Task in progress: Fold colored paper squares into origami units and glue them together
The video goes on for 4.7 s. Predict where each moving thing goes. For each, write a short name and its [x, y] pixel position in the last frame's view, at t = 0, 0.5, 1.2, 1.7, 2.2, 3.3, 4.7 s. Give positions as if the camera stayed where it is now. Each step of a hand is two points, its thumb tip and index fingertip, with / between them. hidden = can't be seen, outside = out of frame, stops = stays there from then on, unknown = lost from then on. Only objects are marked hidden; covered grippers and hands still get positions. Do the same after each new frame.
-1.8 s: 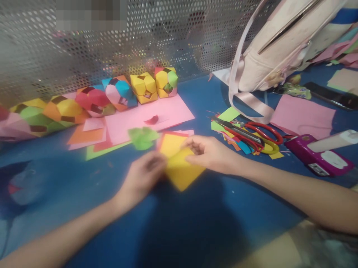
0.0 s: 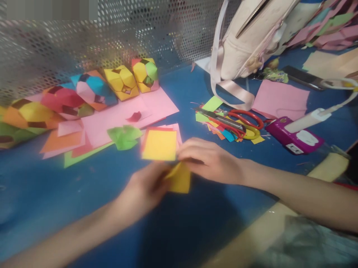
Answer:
yellow origami paper square: [180, 177] [182, 166] [180, 177] [181, 178] [181, 177] [186, 176] [181, 181]
left hand: [166, 178]/[171, 174] [164, 167]/[165, 168] [161, 172]/[166, 173] [158, 171]/[164, 176] [159, 172]/[164, 176] unknown
right hand: [186, 161]/[179, 163] [188, 158]/[176, 144] [187, 174]/[187, 178] [190, 178]/[195, 180] [191, 180]/[199, 182] [198, 189]/[203, 190] [204, 162]/[207, 170]

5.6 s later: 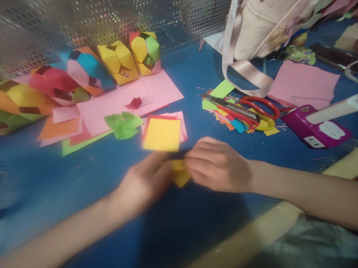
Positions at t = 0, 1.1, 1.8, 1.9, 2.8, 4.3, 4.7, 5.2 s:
yellow origami paper square: [180, 173] [181, 161] [183, 171] [183, 171] [185, 162] [171, 160] [165, 155] [167, 158]
left hand: [167, 171]/[170, 173] [161, 166]/[165, 160] [170, 173]/[174, 175] [171, 174]/[173, 177] [167, 167]/[173, 163] [164, 160]/[164, 144] [154, 152]/[157, 140] [159, 154]/[160, 141]
right hand: [189, 166]/[189, 167] [192, 155]/[174, 141] [188, 162]/[189, 166] [190, 161]/[195, 167] [192, 161]/[182, 139] [179, 146]/[177, 138] [171, 142]/[174, 142] [172, 146]/[176, 144]

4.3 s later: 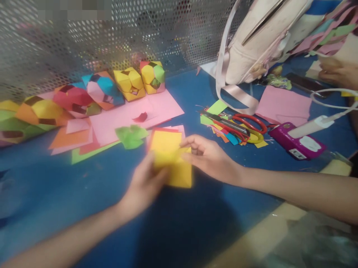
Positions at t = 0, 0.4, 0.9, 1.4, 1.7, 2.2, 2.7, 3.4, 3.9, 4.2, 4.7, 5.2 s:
yellow origami paper square: [175, 167] [170, 163] [171, 165] [173, 165] [175, 172] [170, 170] [172, 171] [175, 162] [172, 172] [171, 170] [175, 175] [173, 175]
left hand: [169, 167]/[169, 153] [161, 160]/[163, 149] [165, 162]/[165, 150] [162, 161]/[166, 152] [167, 166]/[174, 164] [167, 164]/[168, 170] [169, 164]/[171, 168] [165, 166]/[166, 161] [168, 166]/[170, 166] [166, 165]/[168, 165] [169, 166]/[170, 172] [167, 165]/[175, 166]
right hand: [182, 155]/[180, 148] [176, 151]/[178, 151] [177, 154]/[179, 153] [177, 153]/[181, 153] [174, 157]/[176, 161] [172, 167]/[173, 167] [175, 162]/[173, 167] [179, 150]/[180, 154] [173, 165]/[173, 164] [175, 161]/[181, 170] [175, 163]/[175, 168] [180, 164]/[172, 169]

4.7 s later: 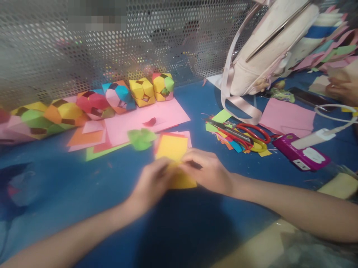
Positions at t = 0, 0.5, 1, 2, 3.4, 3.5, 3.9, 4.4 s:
left hand: [176, 168]/[176, 174] [173, 167]/[181, 168] [175, 171]/[182, 170] [172, 163]/[180, 165] [172, 168]/[181, 164] [172, 169]/[180, 165] [170, 171]/[180, 163] [173, 169]/[178, 162]

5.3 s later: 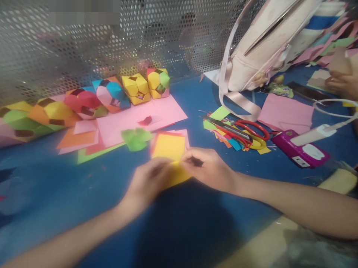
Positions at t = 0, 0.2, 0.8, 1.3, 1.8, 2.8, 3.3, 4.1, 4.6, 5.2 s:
yellow origami paper square: [176, 175] [175, 179] [177, 183] [180, 185] [178, 183] [178, 183] [179, 178] [180, 174] [179, 180] [178, 184]
left hand: [172, 167]/[175, 168] [174, 168]/[180, 168] [174, 170]/[179, 172] [177, 172]/[182, 172] [176, 173]/[179, 177] [173, 174]/[179, 174] [172, 173]/[177, 171] [169, 172]/[175, 168] [173, 176]/[178, 173] [175, 173]/[176, 175]

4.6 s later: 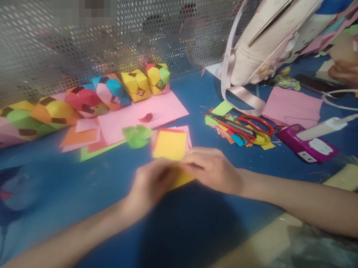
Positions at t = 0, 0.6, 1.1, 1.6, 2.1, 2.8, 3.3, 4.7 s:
yellow origami paper square: [181, 176] [180, 181] [181, 182] [181, 185] [182, 191] [176, 174] [182, 176] [184, 176]
left hand: [174, 172]/[179, 169] [176, 169]/[177, 172] [175, 167]/[182, 168] [177, 170]/[182, 169] [179, 174]/[181, 179] [171, 163]/[169, 167] [174, 169]/[173, 171] [176, 171]/[176, 167]
right hand: [183, 165]/[182, 170] [183, 162]/[181, 168] [183, 160]/[181, 168] [183, 162]/[182, 170] [185, 166]/[185, 173] [183, 161]/[188, 164] [184, 163]/[186, 168] [184, 163]/[183, 169]

